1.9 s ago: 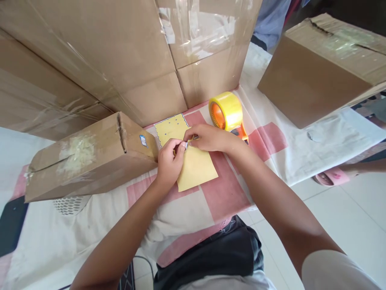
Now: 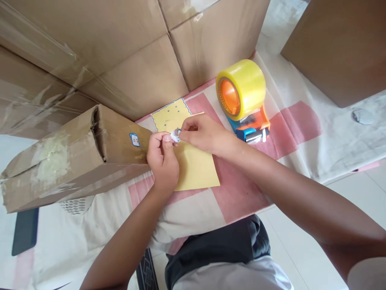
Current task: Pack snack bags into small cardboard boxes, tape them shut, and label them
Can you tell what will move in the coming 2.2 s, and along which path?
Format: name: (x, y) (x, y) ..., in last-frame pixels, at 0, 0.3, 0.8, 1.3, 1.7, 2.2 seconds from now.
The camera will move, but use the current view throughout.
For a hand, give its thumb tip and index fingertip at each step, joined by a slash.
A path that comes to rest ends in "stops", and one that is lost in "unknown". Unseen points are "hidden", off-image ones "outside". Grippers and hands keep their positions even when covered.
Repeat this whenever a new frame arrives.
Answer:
yellow sticker backing sheet: (196, 161) (196, 157) (205, 154) stops
blue-edged sticker: (175, 135) (168, 137) (170, 138) (171, 141) (184, 140) (186, 122)
left hand: (166, 135)/(172, 141) (156, 134)/(162, 141) (157, 134)/(163, 142) (149, 140)/(155, 130) (178, 140)/(181, 138) (181, 146)/(187, 146)
right hand: (178, 136)/(186, 140) (190, 139)/(197, 142) (193, 129)/(187, 128) (180, 133)/(187, 145) (186, 133)/(197, 140) (186, 116)/(199, 125)

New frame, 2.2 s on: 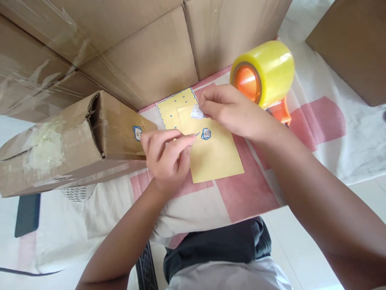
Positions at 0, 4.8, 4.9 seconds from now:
left hand: (190, 139)/(197, 138) (6, 112)/outside (8, 99)/outside

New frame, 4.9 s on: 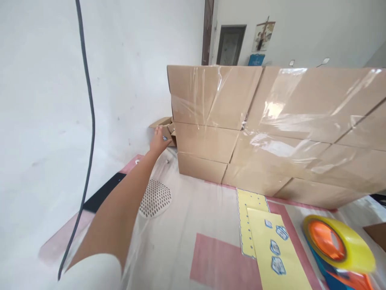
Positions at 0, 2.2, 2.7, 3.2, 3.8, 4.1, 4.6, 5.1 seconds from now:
small cardboard box: (164, 131) hidden (210, 269) (210, 264) outside outside (216, 254) (216, 231)
yellow snack pack: hidden hidden (192, 240) (222, 266) outside hidden hidden hidden
tape dispenser with yellow roll: (338, 255) (338, 255) (338, 255) (338, 255) (338, 255) (338, 255) (338, 255) (329, 269)

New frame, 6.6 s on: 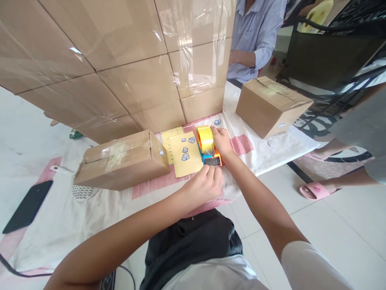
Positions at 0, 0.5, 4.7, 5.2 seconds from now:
tape dispenser with yellow roll: (207, 146) (212, 143) (195, 127) (195, 127)
strip of clear tape: hidden (212, 170) (190, 164) (108, 163)
left hand: (216, 174)/(213, 182) (215, 191)/(213, 185) (166, 201)/(170, 208) (115, 168)/(124, 173)
right hand: (209, 122)/(214, 137) (215, 119)/(217, 135) (213, 115)/(210, 119) (98, 155)/(113, 156)

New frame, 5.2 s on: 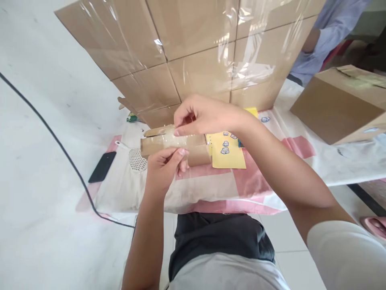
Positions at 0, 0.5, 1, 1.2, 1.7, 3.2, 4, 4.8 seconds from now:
small cardboard box: (176, 147) (176, 147) (176, 147) (176, 147) (176, 147) (180, 147) (184, 144) (169, 140)
strip of clear tape: (180, 142) (167, 130) (163, 133) (155, 136) (170, 129) (172, 137) (180, 133) (164, 130)
left hand: (182, 147)/(186, 154) (176, 137)/(176, 141) (168, 145)/(172, 142) (164, 150)/(158, 134) (165, 143)/(162, 138) (165, 155)/(173, 145) (175, 156)/(176, 144) (169, 151)/(166, 137)
right hand: (177, 133)/(189, 136) (169, 123)/(178, 122) (162, 118)/(177, 111) (156, 118)/(172, 109) (175, 116)/(183, 115) (170, 127)/(179, 129) (185, 126)/(192, 103) (238, 131)/(235, 134)

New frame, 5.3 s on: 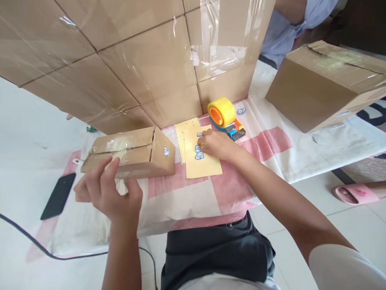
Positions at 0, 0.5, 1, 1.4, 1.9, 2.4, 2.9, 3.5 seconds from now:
small blue-edged sticker: (198, 148) (189, 147) (188, 148) (189, 148) (187, 147) (187, 150) (186, 151) (183, 151)
left hand: (129, 177)/(122, 158) (192, 157)/(188, 150) (187, 153)/(190, 154) (187, 154)/(190, 156) (185, 153)/(189, 157) (186, 159)/(189, 154) (184, 156)/(186, 159) (179, 156)/(181, 161)
right hand: (204, 147)/(201, 148) (193, 144)/(191, 149) (192, 150)/(191, 155) (190, 152)/(193, 152) (192, 149)/(194, 155) (189, 152)/(191, 157) (187, 154)/(189, 159) (185, 150)/(185, 154)

